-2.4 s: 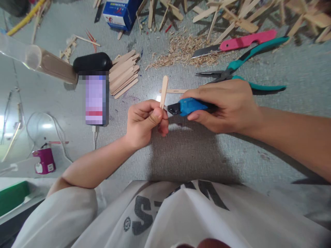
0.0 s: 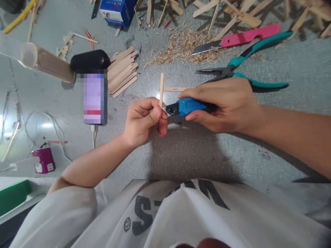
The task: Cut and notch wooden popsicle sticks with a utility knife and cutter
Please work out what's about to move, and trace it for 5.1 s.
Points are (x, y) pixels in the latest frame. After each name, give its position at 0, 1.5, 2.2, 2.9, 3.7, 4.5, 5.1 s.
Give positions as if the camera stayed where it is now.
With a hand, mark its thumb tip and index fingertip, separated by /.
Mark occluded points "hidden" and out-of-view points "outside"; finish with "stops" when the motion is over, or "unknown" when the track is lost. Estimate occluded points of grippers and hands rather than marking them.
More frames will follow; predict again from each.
left hand: (166, 101)/(161, 123) (168, 105)/(166, 118) (164, 98)/(160, 114) (167, 104)/(164, 118) (166, 98)/(161, 116) (168, 102)/(165, 115) (169, 102)/(166, 113)
right hand: (181, 121)/(175, 104) (177, 122)/(177, 106) (177, 120)/(180, 99) (176, 121)/(175, 109) (176, 117)/(179, 104) (180, 122)/(181, 108) (181, 123)/(180, 109)

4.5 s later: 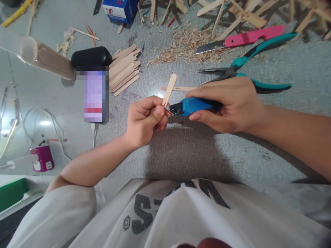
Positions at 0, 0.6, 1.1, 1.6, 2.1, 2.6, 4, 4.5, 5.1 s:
blue utility knife: (202, 105) (202, 105) (202, 105) (199, 107) (196, 104) (197, 103) (205, 97) (198, 103) (198, 104)
notched wooden popsicle stick: (164, 105) (164, 105) (163, 105) (162, 106) (160, 100) (157, 99) (154, 95) (159, 99) (160, 102)
left hand: (171, 100)/(168, 114) (173, 100)/(168, 113) (170, 101)/(169, 117) (168, 103)/(167, 121) (171, 96)/(164, 112) (168, 95)/(162, 110) (165, 91)/(160, 106) (169, 96)/(163, 110) (168, 98)/(165, 113)
right hand: (183, 122)/(183, 108) (184, 122)/(182, 109) (185, 118)/(180, 109) (180, 117)/(184, 115) (175, 113)/(181, 100) (179, 115)/(182, 100) (178, 112)/(185, 93) (179, 112)/(178, 100) (180, 118)/(179, 105)

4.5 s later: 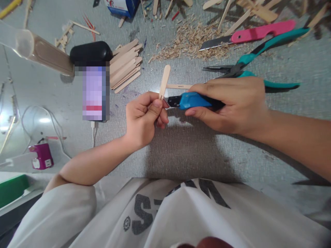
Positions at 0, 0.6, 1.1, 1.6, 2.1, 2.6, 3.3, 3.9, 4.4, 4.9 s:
blue utility knife: (201, 102) (202, 102) (203, 105) (208, 99) (203, 102) (202, 104) (202, 106) (205, 109) (203, 112) (200, 104)
notched wooden popsicle stick: (161, 97) (163, 100) (165, 101) (165, 97) (165, 100) (164, 103) (165, 104) (168, 107) (167, 109) (164, 99)
left hand: (172, 94)/(164, 108) (171, 96)/(167, 112) (171, 98)/(169, 119) (171, 93)/(168, 110) (173, 102)/(163, 114) (172, 103)/(158, 115) (173, 100)/(164, 111) (178, 100)/(162, 112) (175, 107)/(158, 113) (170, 93)/(159, 107)
right hand: (182, 111)/(180, 99) (182, 117)/(181, 104) (183, 120)/(180, 105) (200, 105)/(210, 114) (192, 113)/(186, 99) (189, 117)/(185, 101) (188, 118)/(186, 103) (191, 120)/(182, 108) (183, 126)/(178, 108) (179, 116)/(184, 94)

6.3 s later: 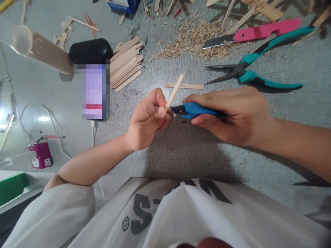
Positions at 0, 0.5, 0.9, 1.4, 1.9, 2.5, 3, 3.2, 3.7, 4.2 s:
blue utility knife: (204, 111) (204, 108) (203, 106) (205, 109) (202, 112) (201, 106) (201, 108) (201, 109) (202, 113) (199, 106)
notched wooden popsicle stick: (167, 107) (163, 96) (165, 99) (167, 103) (167, 108) (163, 100) (164, 102) (166, 104) (165, 109) (163, 101)
left hand: (178, 97)/(158, 110) (166, 87)/(155, 99) (166, 89)/(155, 99) (170, 93)/(155, 106) (174, 100)/(157, 113) (169, 94)/(154, 107) (170, 99)/(156, 108) (170, 102)/(159, 110) (166, 114)/(160, 118) (163, 99)/(156, 108)
right hand: (189, 125)/(179, 113) (189, 122)/(188, 116) (188, 118)/(182, 108) (190, 120)/(183, 110) (185, 124)/(179, 113) (180, 121)/(185, 99) (186, 120)/(181, 109) unknown

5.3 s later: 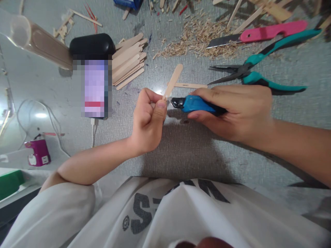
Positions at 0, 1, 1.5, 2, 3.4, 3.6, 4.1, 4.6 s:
blue utility knife: (203, 105) (205, 108) (208, 107) (208, 104) (208, 107) (210, 105) (209, 100) (237, 93)
notched wooden popsicle stick: (165, 97) (168, 103) (172, 102) (169, 100) (171, 98) (171, 99) (168, 93) (189, 106)
left hand: (168, 96)/(157, 107) (173, 104)/(161, 112) (185, 98)/(162, 109) (177, 94)/(164, 113) (184, 89)/(160, 106) (180, 91)/(161, 101) (174, 87)/(161, 96) (189, 110)/(179, 109)
right hand: (185, 116)/(182, 104) (189, 121)/(183, 108) (191, 121)/(187, 109) (189, 117)/(185, 105) (191, 122)/(187, 107) (189, 122)/(187, 106) (188, 111)/(189, 102) (200, 102)/(207, 96)

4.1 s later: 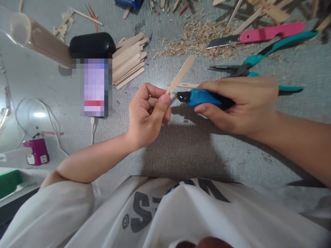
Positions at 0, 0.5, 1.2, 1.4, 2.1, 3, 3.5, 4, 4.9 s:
blue utility knife: (208, 99) (237, 93) (208, 86) (208, 87) (237, 86) (232, 93) outside (253, 40) (237, 77)
notched wooden popsicle stick: (169, 92) (188, 105) (159, 80) (158, 81) (178, 90) (185, 104) (163, 82) (120, 106) (125, 104)
slotted wooden popsicle stick: (186, 85) (186, 85) (184, 88) (183, 90) (196, 92) (189, 104) (161, 86) (123, 107) (129, 102)
left hand: (175, 86)/(162, 96) (189, 109)/(179, 109) (153, 83)/(153, 76) (152, 83)/(154, 76) (171, 91)/(178, 95) (196, 105)/(180, 116) (165, 86)/(158, 97) (114, 110)/(115, 115) (120, 80)/(115, 82)
right hand: (188, 111)/(189, 101) (199, 101)/(207, 95) (208, 94)/(193, 80) (210, 94)/(194, 79) (203, 88)/(195, 98) (196, 104)/(194, 108) (247, 51)/(223, 51) (210, 67)/(223, 62) (237, 84)/(228, 76)

